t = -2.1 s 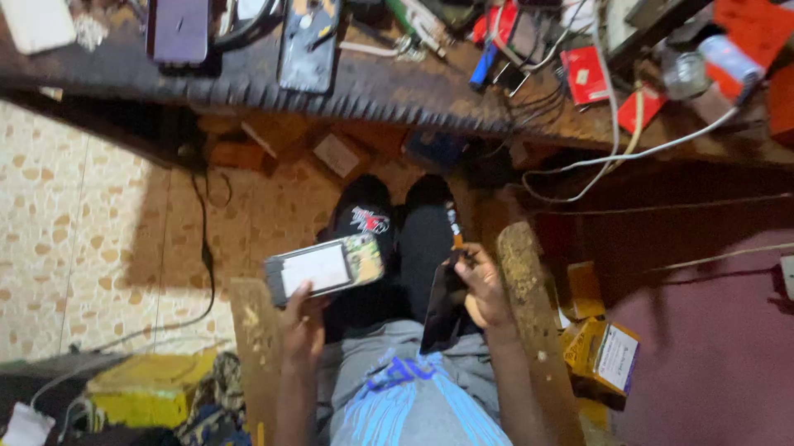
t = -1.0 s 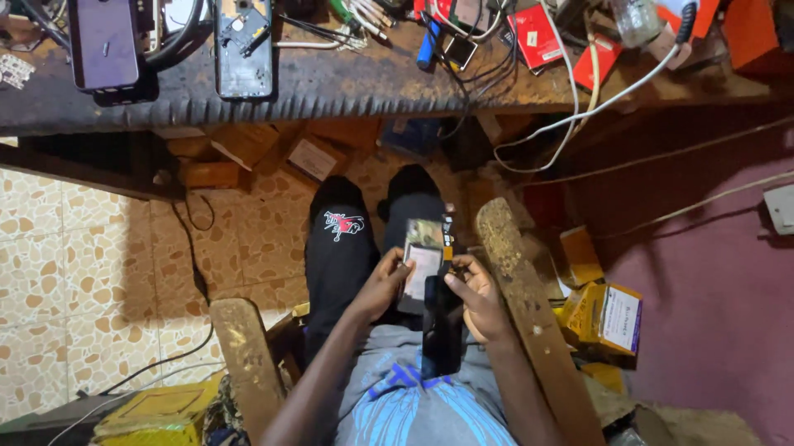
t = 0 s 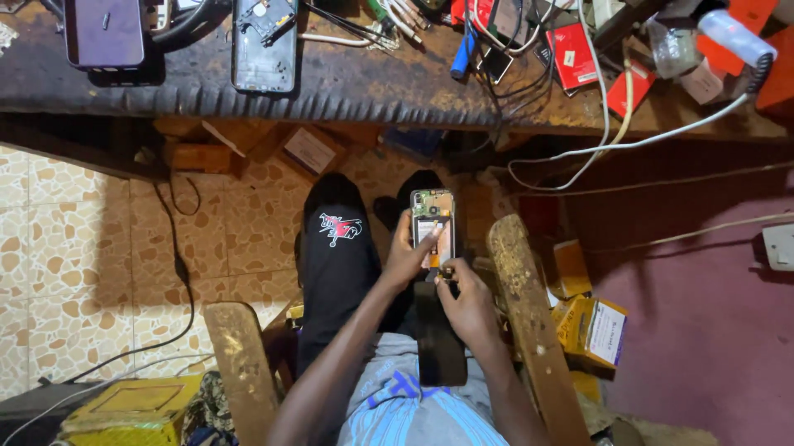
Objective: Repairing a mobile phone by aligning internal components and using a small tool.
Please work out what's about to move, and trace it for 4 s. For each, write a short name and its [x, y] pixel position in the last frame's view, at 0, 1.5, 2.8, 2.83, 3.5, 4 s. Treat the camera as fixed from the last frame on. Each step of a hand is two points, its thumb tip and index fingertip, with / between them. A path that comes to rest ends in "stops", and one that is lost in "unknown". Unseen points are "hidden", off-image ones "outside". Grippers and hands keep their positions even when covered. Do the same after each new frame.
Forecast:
left hand: [439, 229]/[426, 208] [415, 214]/[416, 203] [447, 218]/[437, 209] stops
right hand: [437, 280]/[442, 267] [430, 223]/[431, 197] [450, 215]/[459, 211] [449, 215]/[458, 210] [455, 211]/[458, 205] [457, 214]/[463, 199]

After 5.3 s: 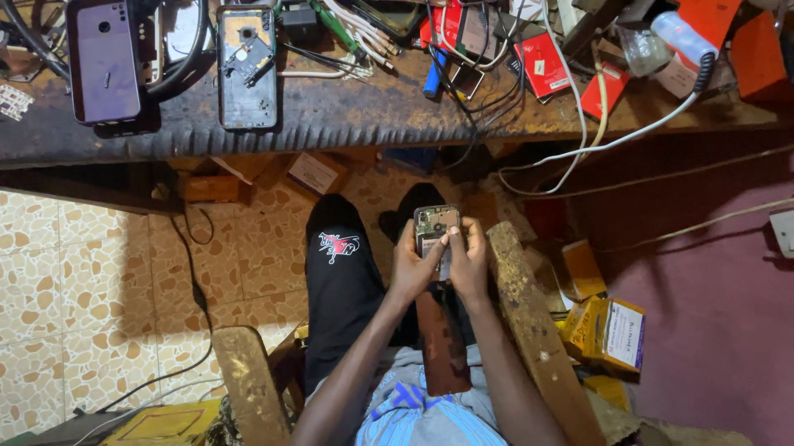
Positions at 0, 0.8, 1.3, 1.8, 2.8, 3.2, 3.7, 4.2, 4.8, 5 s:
opened phone body with exposed battery and circuit board: [437, 242] [440, 244] [438, 244] [438, 245] [435, 245] [429, 246] [427, 249] [426, 252] [414, 250] [416, 251]
left hand: [451, 237]/[438, 227] [457, 240]/[445, 226] [453, 242]/[443, 226] [452, 243]/[442, 224] [445, 239]/[436, 223] [417, 235]/[427, 213] [421, 267]/[422, 223] [427, 267]/[429, 239] [429, 263]/[421, 245] [430, 264]/[423, 246]
right hand: [453, 231]/[450, 226] [458, 233]/[453, 228] [456, 232]/[454, 228] [455, 231]/[453, 227] [449, 228]/[447, 225] [437, 228]/[438, 224] [431, 229]/[431, 221] [430, 231]/[431, 223] [426, 229]/[424, 220] [421, 229]/[420, 221]

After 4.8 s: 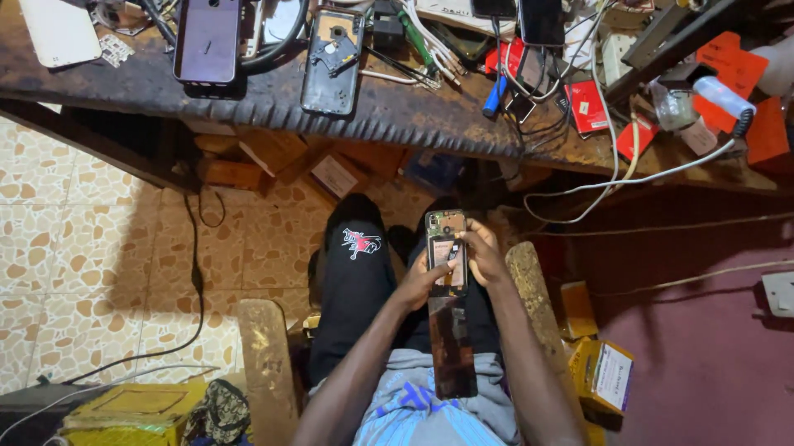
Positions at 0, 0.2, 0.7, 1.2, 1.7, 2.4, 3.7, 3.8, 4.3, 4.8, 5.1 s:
thin black metal tweezers: [398, 66] [398, 66] [398, 66] [398, 66] [442, 145] [502, 252] [493, 254] stops
left hand: [462, 263]/[454, 247] [461, 265]/[454, 249] [459, 268]/[451, 252] [460, 264]/[453, 248] [461, 268]/[452, 250] [438, 252]/[451, 243] [457, 274]/[458, 239] [459, 276]/[457, 243] [460, 268]/[461, 238] [465, 266]/[458, 231] [464, 267]/[457, 230]
right hand: [458, 234]/[457, 225] [456, 232]/[457, 225] [467, 232]/[471, 220] [414, 84]/[415, 75] [454, 145]/[451, 132] [488, 261]/[486, 254] [459, 253]/[462, 249] stops

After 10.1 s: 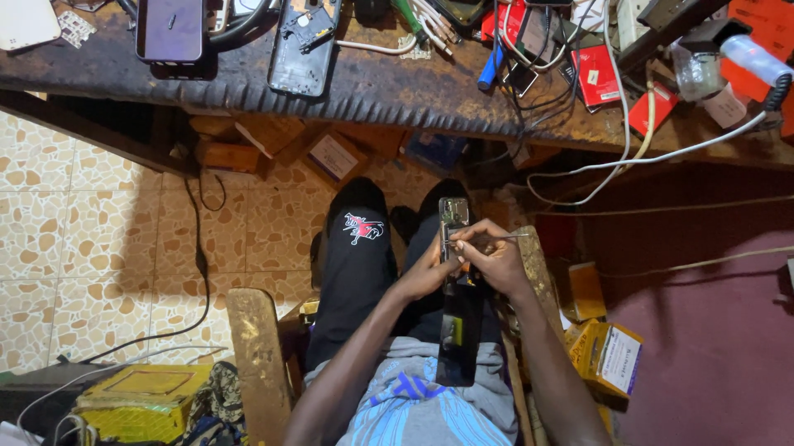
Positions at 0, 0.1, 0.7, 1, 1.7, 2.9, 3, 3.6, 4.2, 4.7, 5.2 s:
thin black metal tweezers: [490, 238] [490, 239] [491, 240] [491, 240] [510, 228] [481, 193] stops
left hand: [463, 257]/[459, 221] [462, 259]/[458, 222] [462, 259]/[459, 224] [462, 259]/[457, 223] [462, 258]/[460, 234] stops
right hand: [457, 243]/[463, 239] [457, 243]/[463, 240] [457, 244]/[463, 240] [456, 245]/[462, 240] [504, 227]/[500, 228] [449, 224]/[460, 202] [451, 225]/[462, 205] stops

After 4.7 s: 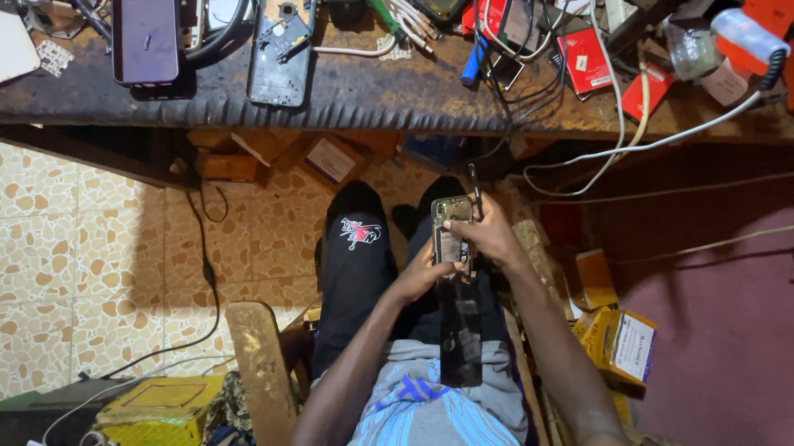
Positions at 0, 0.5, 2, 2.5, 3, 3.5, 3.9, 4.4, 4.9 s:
thin black metal tweezers: [475, 192] [478, 191] [492, 239] [486, 246] stops
right hand: [448, 225]/[459, 205] [448, 223]/[459, 205] [463, 242]/[467, 234] [451, 243]/[451, 234] stops

